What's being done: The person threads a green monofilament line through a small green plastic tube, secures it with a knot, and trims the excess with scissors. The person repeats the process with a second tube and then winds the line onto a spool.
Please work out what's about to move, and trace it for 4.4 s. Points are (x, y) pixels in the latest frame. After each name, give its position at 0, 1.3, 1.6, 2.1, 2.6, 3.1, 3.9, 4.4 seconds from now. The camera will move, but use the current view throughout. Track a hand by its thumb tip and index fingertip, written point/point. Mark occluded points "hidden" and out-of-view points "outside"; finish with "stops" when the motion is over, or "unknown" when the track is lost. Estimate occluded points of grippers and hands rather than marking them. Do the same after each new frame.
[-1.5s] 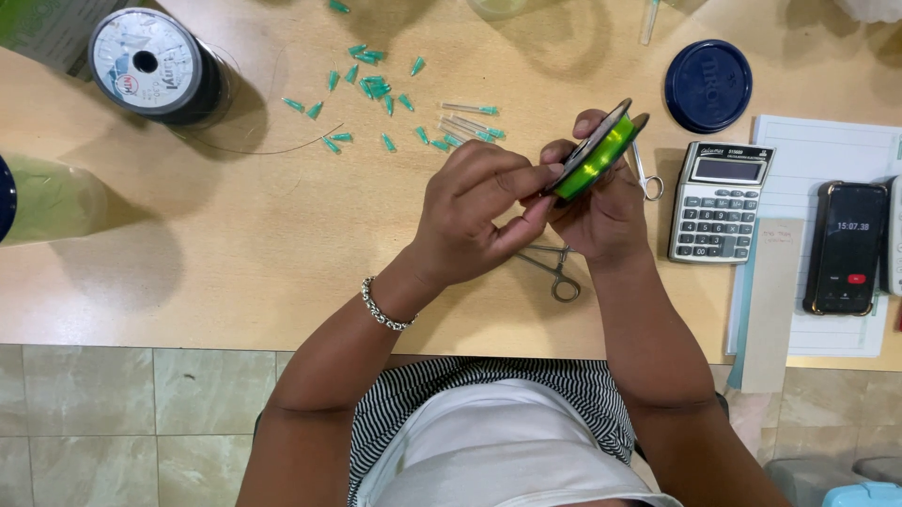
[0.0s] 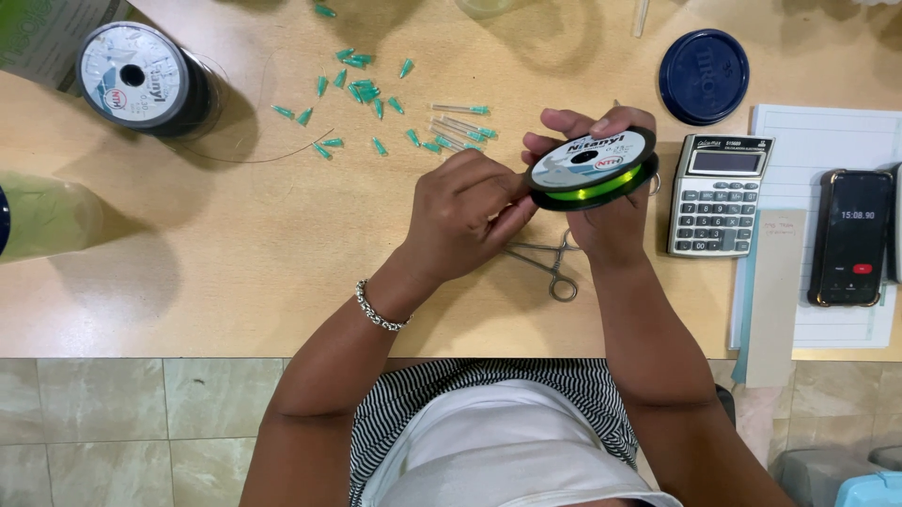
spool of green monofilament line: (593, 170) (560, 159) (553, 161) (549, 164) (535, 162) (546, 169) (613, 143) (613, 127)
left hand: (536, 193)/(533, 186) (510, 158)/(517, 146) (505, 152)/(512, 147) (495, 154)/(506, 155) (482, 143)/(492, 144) (482, 148)/(489, 153) (494, 160)/(495, 161) (492, 161)/(501, 156)
right hand: (602, 159)/(609, 141) (586, 145)/(593, 140) (577, 149)/(584, 146) (565, 147)/(577, 145) (556, 157)/(570, 146) (571, 163)/(585, 159) (588, 149)/(598, 132) (600, 144)/(596, 118)

